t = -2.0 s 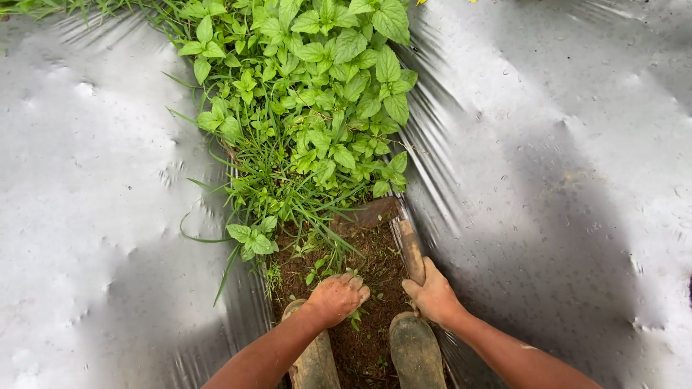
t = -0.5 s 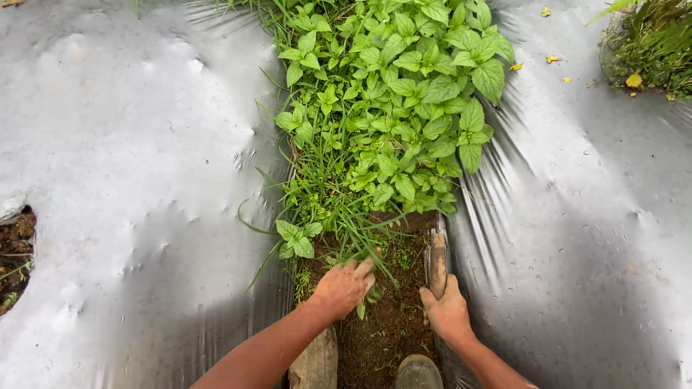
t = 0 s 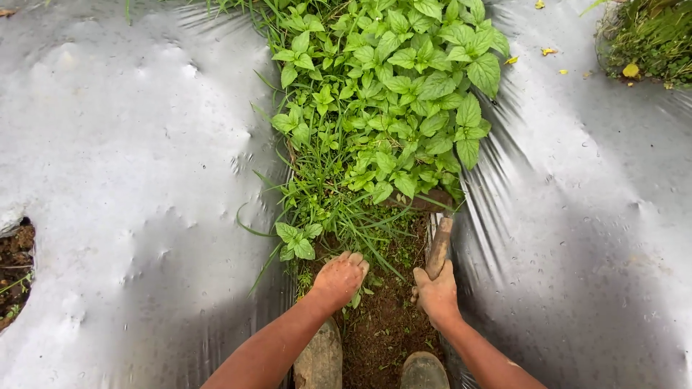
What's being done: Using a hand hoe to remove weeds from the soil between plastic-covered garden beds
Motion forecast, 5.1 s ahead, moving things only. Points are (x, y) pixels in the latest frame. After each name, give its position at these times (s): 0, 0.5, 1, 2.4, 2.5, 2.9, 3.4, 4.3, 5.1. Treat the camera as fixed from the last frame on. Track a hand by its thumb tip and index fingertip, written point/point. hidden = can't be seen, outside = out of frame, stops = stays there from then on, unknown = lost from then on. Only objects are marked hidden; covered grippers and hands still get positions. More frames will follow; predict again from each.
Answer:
hand hoe with wooden handle: (444, 227) (424, 235) (433, 233) (426, 250) (429, 244) (425, 246) (418, 271) (433, 260) (425, 256)
small bunch of leafy weeds: (358, 292) (360, 292) (360, 294) (357, 314) (355, 318) (359, 316) (354, 319) (352, 317) (350, 314)
left hand: (340, 278)/(361, 271) (344, 279)/(360, 271) (354, 278)/(356, 277) (338, 313)/(353, 307) (337, 313)/(350, 308) (338, 312)/(352, 309) (334, 314)/(347, 310) (330, 315)/(343, 310) (327, 312)/(340, 306)
right hand: (416, 268)/(428, 261) (419, 286)/(426, 274) (418, 279)/(427, 275) (419, 300)/(424, 298) (422, 293)/(428, 289) (417, 294)/(422, 290) (429, 330)/(429, 318) (425, 314)/(429, 311) (408, 304)/(416, 294)

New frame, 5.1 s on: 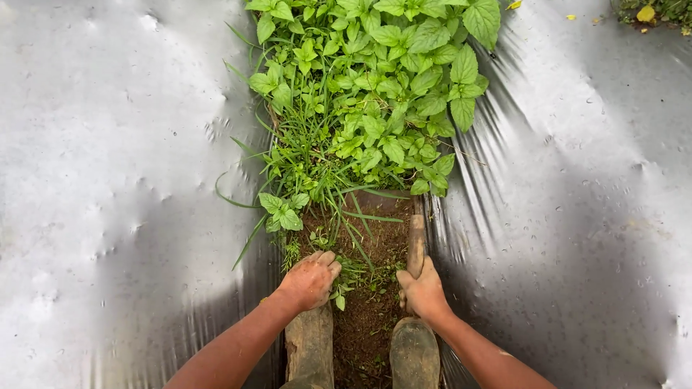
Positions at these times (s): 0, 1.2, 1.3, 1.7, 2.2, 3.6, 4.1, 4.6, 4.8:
hand hoe with wooden handle: (417, 224) (429, 280) (430, 291) (409, 242) (416, 234) (434, 266) (393, 276) (436, 245) (446, 235)
small bunch of leafy weeds: (342, 282) (349, 294) (351, 297) (352, 304) (350, 304) (357, 309) (376, 276) (365, 279) (365, 282)
left hand: (318, 281)/(331, 275) (330, 290)/(352, 281) (327, 291)/(359, 277) (331, 304)/(352, 301) (335, 305)/(350, 304) (346, 316)/(356, 315) (361, 270)/(378, 255) (343, 289)/(364, 283) (344, 356)/(398, 337)
right hand: (399, 272)/(408, 261) (430, 335)/(435, 333) (435, 346)/(440, 341) (410, 293)/(416, 289) (416, 287)/(423, 283) (441, 321)/(448, 309) (400, 331)/(410, 318) (431, 303)/(447, 297) (437, 293)/(451, 291)

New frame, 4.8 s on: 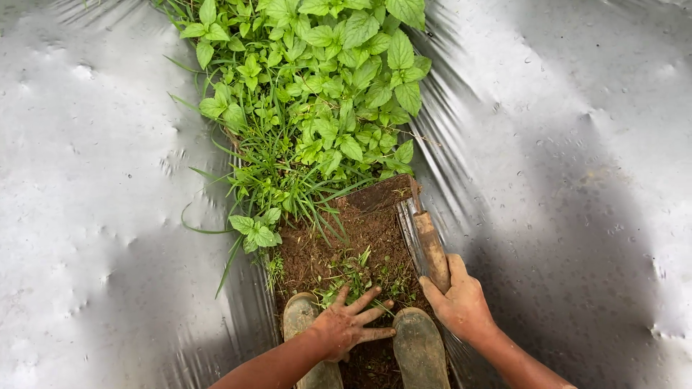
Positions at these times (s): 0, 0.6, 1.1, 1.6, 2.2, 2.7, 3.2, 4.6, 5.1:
hand hoe with wooden handle: (423, 221) (435, 211) (420, 211) (432, 204) (430, 203) (410, 199) (384, 182) (345, 155) (371, 165)
left hand: (346, 361)/(396, 330) (316, 247)/(347, 231) (348, 286)/(399, 270) (295, 264)/(329, 245) (352, 279)/(397, 272) (288, 261)/(302, 240) (260, 229)/(298, 194) (270, 245)/(284, 216) (269, 251)/(290, 218)
right hand: (424, 280)/(438, 275) (431, 272)/(449, 270) (419, 270)/(434, 265) (428, 265)/(443, 260) (422, 262)/(435, 258) (401, 253)/(415, 252) (366, 231)/(377, 226) (331, 197)/(362, 184) (348, 198)/(377, 197)

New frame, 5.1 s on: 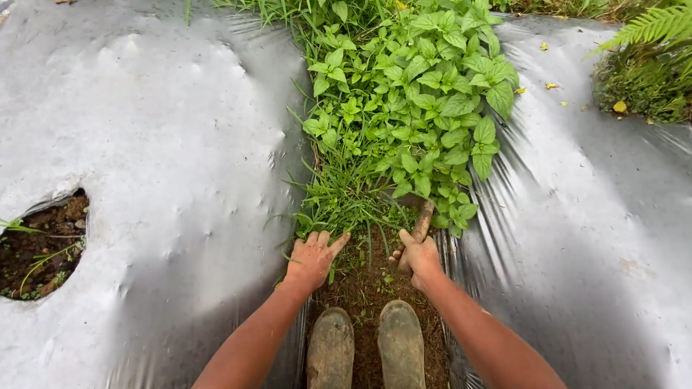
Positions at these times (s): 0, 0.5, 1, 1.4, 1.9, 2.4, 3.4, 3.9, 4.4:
hand hoe with wooden handle: (427, 210) (423, 214) (414, 208) (419, 201) (432, 181) (414, 202) (394, 207) (416, 188) (420, 166)
clump of long grassy weeds: (341, 207) (341, 190) (335, 200) (333, 202) (334, 204) (331, 211) (332, 207) stops
left hand: (320, 259)/(347, 235) (355, 212)/(379, 186) (333, 227)/(338, 218) (330, 234)/(337, 221) (328, 237)/(335, 223) (325, 245)/(328, 241) (332, 227)/(369, 206) (332, 220)/(334, 214) (336, 228)/(335, 223)
right hand: (403, 232)/(421, 240) (398, 232)/(405, 234) (393, 234)/(402, 231) (404, 228)/(409, 225) (407, 203)/(414, 205) (401, 227)/(406, 222) (376, 236)/(382, 231) (396, 203)/(405, 202) (396, 188)/(403, 188)

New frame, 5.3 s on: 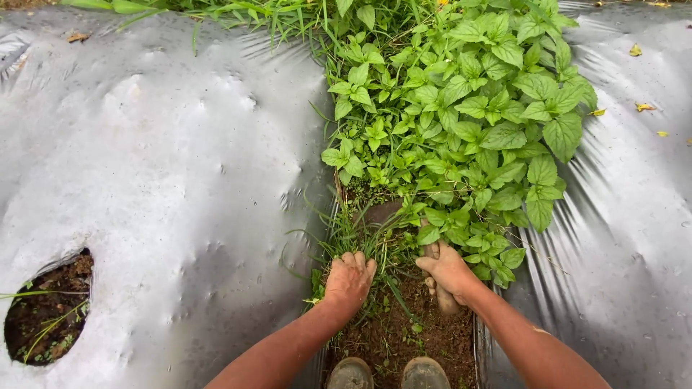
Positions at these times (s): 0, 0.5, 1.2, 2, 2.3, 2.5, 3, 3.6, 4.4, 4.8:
hand hoe with wooden handle: (428, 232) (438, 228) (444, 237) (428, 266) (436, 254) (425, 276) (413, 271) (414, 281) (438, 273) (444, 259)
clump of long grassy weeds: (357, 244) (356, 247) (362, 265) (364, 304) (367, 304) (369, 313) (363, 312) (366, 314) (377, 325) (377, 326)
left hand: (357, 278)/(358, 273) (358, 280)/(358, 277) (359, 301)/(363, 290) (358, 354)/(364, 345) (360, 358)/(366, 346) (359, 358)/(367, 353) (355, 360)/(369, 342) (355, 355)/(367, 341) (355, 362)/(369, 353) (355, 368)/(369, 354)
right hand: (420, 262)/(424, 258) (418, 250)/(423, 246) (422, 260)/(428, 256) (436, 311)/(437, 300) (428, 298)/(431, 286) (442, 324)/(437, 304) (416, 315)/(416, 303) (412, 324)/(415, 315) (423, 315)/(429, 304) (423, 299)/(431, 288)

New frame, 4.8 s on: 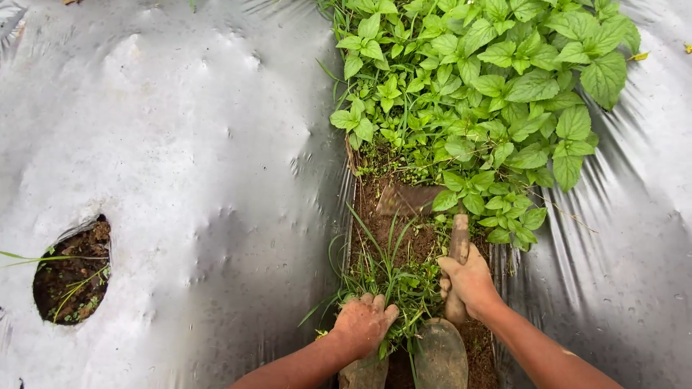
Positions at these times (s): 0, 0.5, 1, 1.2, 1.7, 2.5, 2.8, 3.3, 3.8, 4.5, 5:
hand hoe with wooden handle: (461, 223) (467, 229) (455, 235) (430, 263) (428, 277) (460, 265) (449, 276) (450, 272) (468, 284) (470, 304) (435, 264)
clump of long grassy weeds: (391, 290) (395, 296) (391, 299) (389, 300) (392, 303) (403, 300) (401, 299) (400, 300) (402, 300) (404, 294) (400, 252)
left hand: (371, 329)/(384, 316) (376, 337)/(388, 325) (376, 340)/(389, 324) (374, 337)/(387, 325) (382, 335)/(392, 327) (377, 331)/(400, 319) (380, 334)/(402, 315) (379, 332)/(398, 316) (375, 325)/(398, 306) (412, 321)/(391, 285) (403, 271)/(386, 247)
right hand: (438, 262)/(447, 251) (445, 271)/(454, 263) (429, 272)/(439, 267) (433, 309)/(434, 299) (447, 321)/(440, 294) (448, 307)/(453, 296) (444, 320)/(447, 311) (454, 316)/(455, 302) (457, 325)/(461, 314) (444, 335)/(454, 336) (411, 305)/(420, 296)

